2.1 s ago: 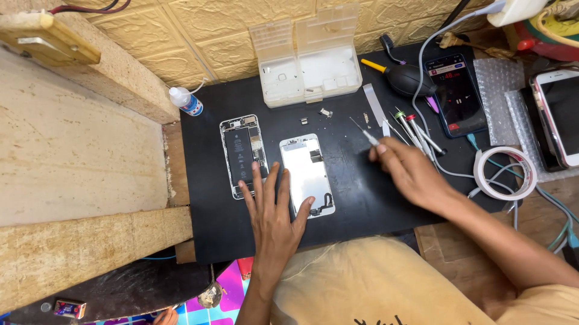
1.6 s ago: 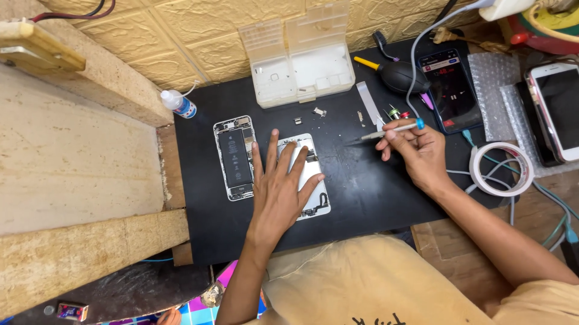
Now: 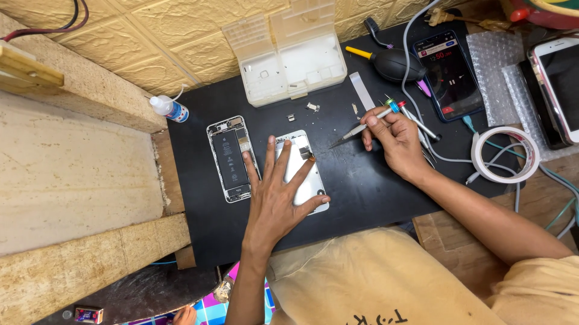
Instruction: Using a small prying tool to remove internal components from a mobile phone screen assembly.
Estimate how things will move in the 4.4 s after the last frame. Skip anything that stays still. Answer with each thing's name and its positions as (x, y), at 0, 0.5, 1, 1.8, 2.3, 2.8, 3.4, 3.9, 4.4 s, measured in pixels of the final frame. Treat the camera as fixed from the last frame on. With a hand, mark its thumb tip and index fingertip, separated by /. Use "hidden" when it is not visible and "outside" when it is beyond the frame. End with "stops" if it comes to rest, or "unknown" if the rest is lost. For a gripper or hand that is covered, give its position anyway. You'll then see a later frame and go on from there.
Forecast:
silver screwdriver with blue cap: (365, 125) (366, 125) (367, 134) (338, 160) (370, 116) (366, 105) stops
left hand: (335, 200)/(315, 161) (332, 196)/(311, 161) (330, 193)/(307, 159) stops
right hand: (371, 117)/(361, 121) (368, 117)/(359, 122) (369, 120)/(359, 135) (325, 140)/(328, 163) (379, 95)/(364, 110) (362, 110)/(400, 71) (360, 109)/(390, 73) stops

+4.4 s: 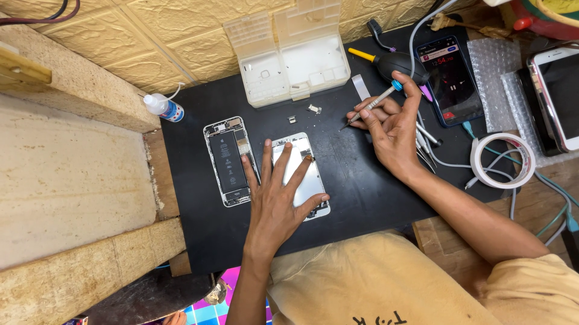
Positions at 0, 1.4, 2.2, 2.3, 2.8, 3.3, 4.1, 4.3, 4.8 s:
silver screwdriver with blue cap: (372, 105) (372, 111) (368, 123) (369, 123) (369, 121) (368, 126) (354, 144) stops
right hand: (365, 110)/(398, 73) (367, 115)/(399, 79) (367, 126)/(391, 91) (367, 126)/(391, 91) (367, 126)/(391, 91) (370, 128)/(390, 103) (354, 144)/(353, 142) stops

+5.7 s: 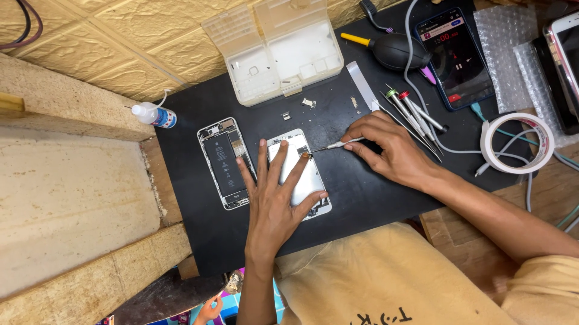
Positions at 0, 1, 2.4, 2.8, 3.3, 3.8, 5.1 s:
silver screwdriver with blue cap: (347, 143) (348, 140) (378, 140) (372, 130) (373, 101) (373, 96) (361, 100)
left hand: (330, 194)/(309, 158) (330, 196)/(309, 160) (330, 205)/(306, 163) (309, 225)/(293, 187) (311, 216)/(292, 188) (312, 214)/(293, 185) (308, 211)/(292, 186)
right hand: (344, 145)/(343, 142) (338, 146)/(344, 134) (372, 148)/(376, 142) (365, 140)/(367, 129) (360, 110)/(393, 60) (360, 102)/(398, 56) (348, 111)/(374, 67)

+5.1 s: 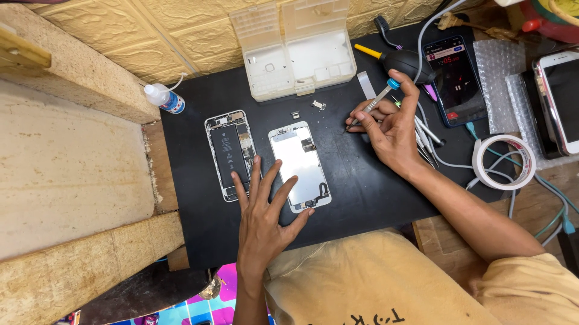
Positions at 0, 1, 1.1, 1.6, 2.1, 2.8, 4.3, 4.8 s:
silver screwdriver with blue cap: (373, 105) (377, 116) (376, 117) (375, 118) (376, 117) (377, 132) (366, 181) (366, 180)
left hand: (312, 207)/(298, 180) (311, 207)/(298, 180) (312, 207)/(298, 180) (312, 207)/(298, 180) (312, 207)/(299, 181) (315, 210)/(298, 181) (315, 208)/(308, 187) (316, 209)/(308, 187)
right hand: (359, 114)/(389, 75) (371, 122)/(403, 84) (370, 123)/(400, 84) (369, 124)/(398, 86) (369, 125)/(398, 87) (376, 134)/(403, 103) (368, 178)/(371, 177) (367, 178)/(372, 178)

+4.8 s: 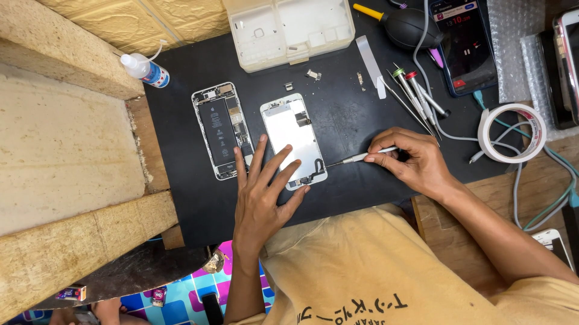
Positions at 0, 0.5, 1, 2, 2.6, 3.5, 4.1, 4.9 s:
right hand: (365, 154)/(369, 153) (359, 163)/(361, 158) (356, 164)/(358, 158) (356, 163)/(356, 157) (358, 163)/(355, 159) (353, 161)/(357, 152) (351, 163)/(360, 154) (354, 161)/(357, 157)

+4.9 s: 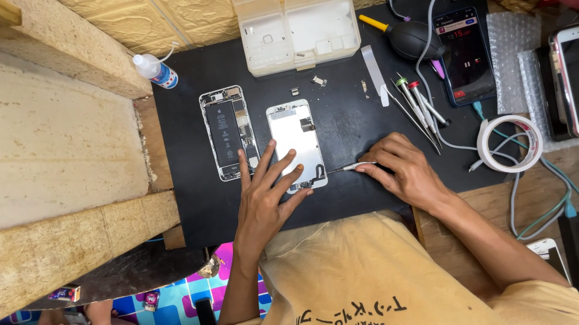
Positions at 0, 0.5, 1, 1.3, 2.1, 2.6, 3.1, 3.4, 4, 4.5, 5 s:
silver screwdriver with blue cap: (363, 164) (363, 164) (453, 110) (450, 116) (440, 110) stops
white phone screen assembly: (297, 146) (297, 146) (298, 147) (297, 147) (293, 151) (295, 150) (302, 151) (322, 153) (330, 154) (309, 154) (312, 152)
left hand: (313, 191)/(304, 170) (314, 192)/(305, 170) (312, 191)/(305, 171) (311, 190)/(304, 171) (310, 197)/(299, 177) (305, 195)/(297, 179) (299, 195)/(283, 174) (298, 194)/(282, 173) (297, 193)/(280, 171) (309, 192)/(290, 167) (345, 183)/(327, 153)
right hand: (357, 165)/(360, 162) (354, 167)/(359, 162) (453, 112)/(453, 109) (442, 111)/(447, 108) (294, 114)/(287, 106) (292, 109)/(287, 104) (306, 114)/(301, 103) (344, 119)/(332, 96) (373, 145)/(355, 123) (363, 144)/(348, 121) (361, 148)/(352, 138)

